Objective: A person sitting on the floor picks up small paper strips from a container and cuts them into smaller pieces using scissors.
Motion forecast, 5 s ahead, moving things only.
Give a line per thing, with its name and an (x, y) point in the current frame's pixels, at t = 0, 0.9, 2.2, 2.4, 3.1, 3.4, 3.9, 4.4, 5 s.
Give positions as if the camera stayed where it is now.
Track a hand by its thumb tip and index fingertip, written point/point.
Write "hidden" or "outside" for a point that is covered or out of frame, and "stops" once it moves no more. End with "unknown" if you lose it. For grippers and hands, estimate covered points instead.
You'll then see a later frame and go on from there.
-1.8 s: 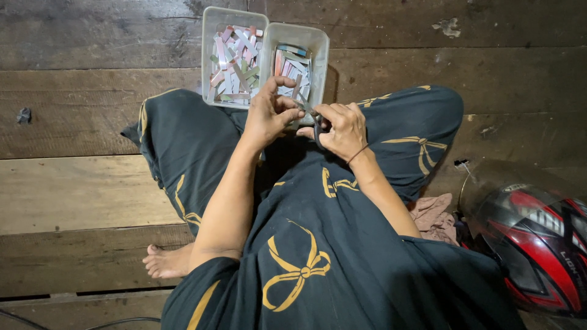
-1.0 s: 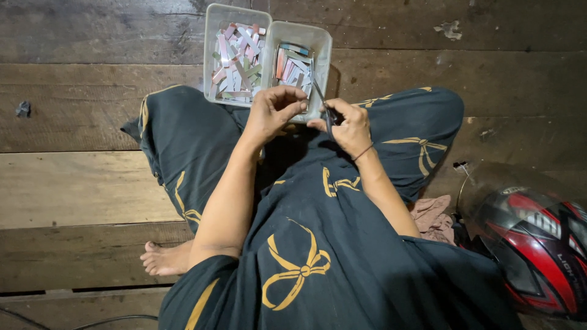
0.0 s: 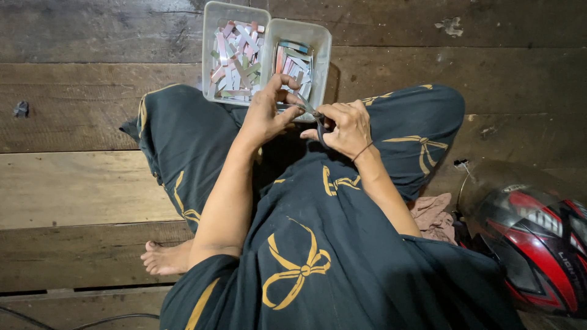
small greenish paper strip: (302, 105) (301, 94) (300, 114) (300, 114) (301, 116) (298, 116) (303, 105) stops
left hand: (300, 111)/(296, 89) (296, 92)/(286, 82) (303, 107)/(295, 88) (303, 106)/(293, 88) (305, 106)/(295, 87) (306, 105)/(298, 94) (303, 111)/(302, 87) (300, 111)/(298, 88) (301, 112)/(297, 90)
right hand: (302, 136)/(317, 118) (304, 124)/(312, 115) (300, 131)/(316, 113) (302, 130)/(316, 113) (302, 127)/(317, 113) (307, 123)/(321, 110) (302, 134)/(319, 112) stops

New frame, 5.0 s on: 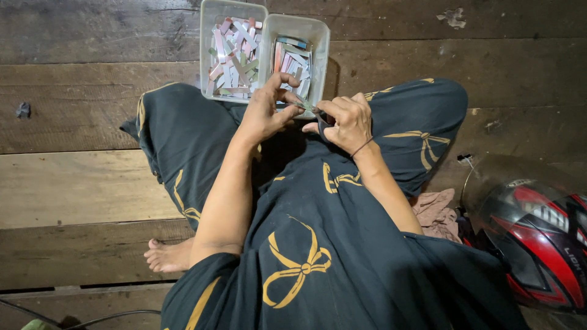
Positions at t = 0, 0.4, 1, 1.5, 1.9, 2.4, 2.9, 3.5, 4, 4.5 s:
black-handled scissors: (316, 111) (326, 103) (328, 97) (326, 91) (320, 87) (310, 82) (311, 83) (318, 74) (311, 86) (311, 88)
small pale paper strip: hidden hidden hidden hidden (285, 75) (294, 77) (295, 77) (297, 76) (297, 84) (296, 83)
left hand: (299, 109)/(295, 87) (269, 80)/(267, 72) (303, 89)/(302, 89) (306, 89)/(307, 87) (289, 80)/(282, 60) (296, 79)/(281, 63) (295, 80)/(279, 68) (296, 81)/(278, 60) (296, 87)/(287, 61) (295, 86)/(289, 63)
right hand: (303, 130)/(318, 110) (312, 116)/(326, 100) (310, 112)/(328, 93) (311, 110)/(323, 93) (302, 101)/(312, 79) (297, 101)/(311, 81) (299, 100)/(312, 82) (303, 94)/(319, 75) (302, 105)/(314, 86) (302, 107)/(314, 88)

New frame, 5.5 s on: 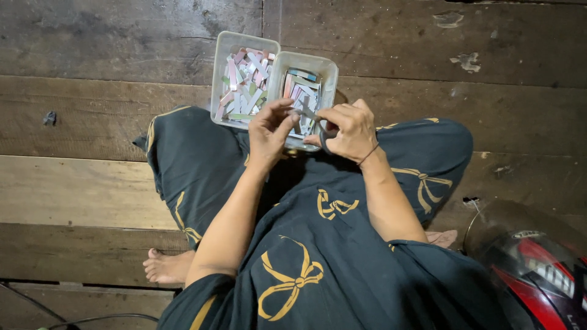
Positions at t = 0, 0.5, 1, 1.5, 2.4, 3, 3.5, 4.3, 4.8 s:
black-handled scissors: (317, 120) (315, 122) (314, 123) (316, 123) (315, 122) (315, 126) (317, 123) (331, 113) (331, 115)
left hand: (298, 117)/(292, 101) (300, 121)/(289, 102) (299, 120)/(289, 105) (305, 118)/(294, 106) (300, 118)/(289, 101) (300, 121)/(289, 108) (295, 123)/(285, 112) outside outside
right hand: (303, 138)/(318, 120) (301, 139)/(318, 121) (303, 141)/(318, 120) (304, 139)/(316, 123) (301, 142)/(319, 123) (304, 143)/(317, 124) (309, 138)/(319, 124) (318, 133)/(332, 112) (319, 136)/(332, 114)

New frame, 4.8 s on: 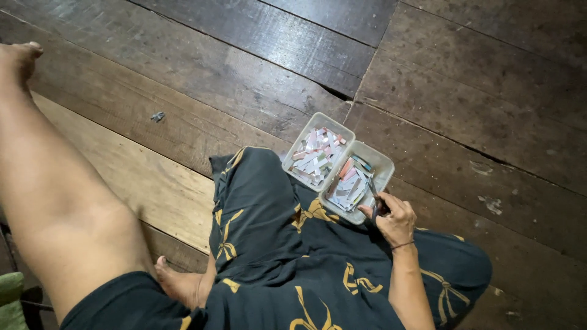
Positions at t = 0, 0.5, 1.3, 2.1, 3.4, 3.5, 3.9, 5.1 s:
left hand: (47, 55)/(40, 54) (74, 60)/(61, 76) (350, 176)/(352, 174) (355, 190)/(356, 193) (363, 189)/(366, 171) (364, 190)/(366, 171) (362, 191)/(365, 172) (365, 187)/(368, 173)
right hand: (360, 210)/(377, 197) (360, 209)/(376, 197) (368, 198)/(385, 191) (367, 196)/(383, 188) (359, 203)/(375, 195) stops

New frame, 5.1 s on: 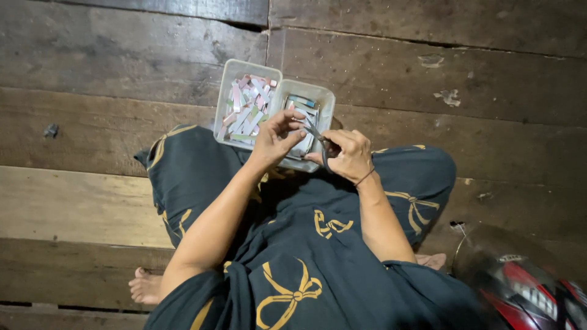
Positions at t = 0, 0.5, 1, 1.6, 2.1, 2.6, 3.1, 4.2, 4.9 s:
left hand: (307, 132)/(305, 115) (303, 136)/(302, 116) (302, 140)/(302, 120) (295, 126)/(286, 113) (296, 124)/(292, 114) (303, 134)/(298, 116) stops

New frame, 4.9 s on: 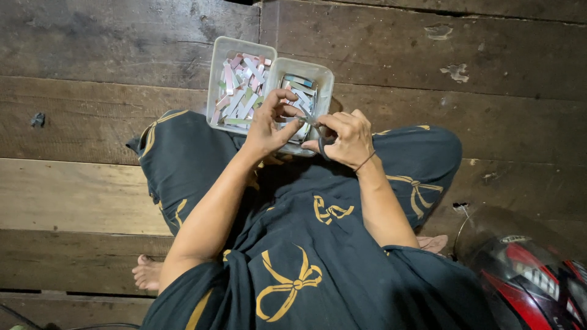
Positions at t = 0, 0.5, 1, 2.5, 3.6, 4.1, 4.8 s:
black-handled scissors: (316, 125) (315, 127) (317, 128) (332, 121) (326, 129) (315, 136) (315, 135)
left hand: (302, 121)/(295, 97) (299, 125)/(295, 102) (299, 123)/(292, 102) (268, 98)/(280, 99) (294, 128)/(293, 120) (306, 127)/(304, 121) (305, 127)/(301, 123)
right hand: (302, 144)/(319, 125) (303, 145)/(319, 127) (304, 144)/(318, 127) (312, 130)/(323, 118) (309, 144)/(326, 124) (299, 151)/(314, 129) (301, 149)/(316, 133)

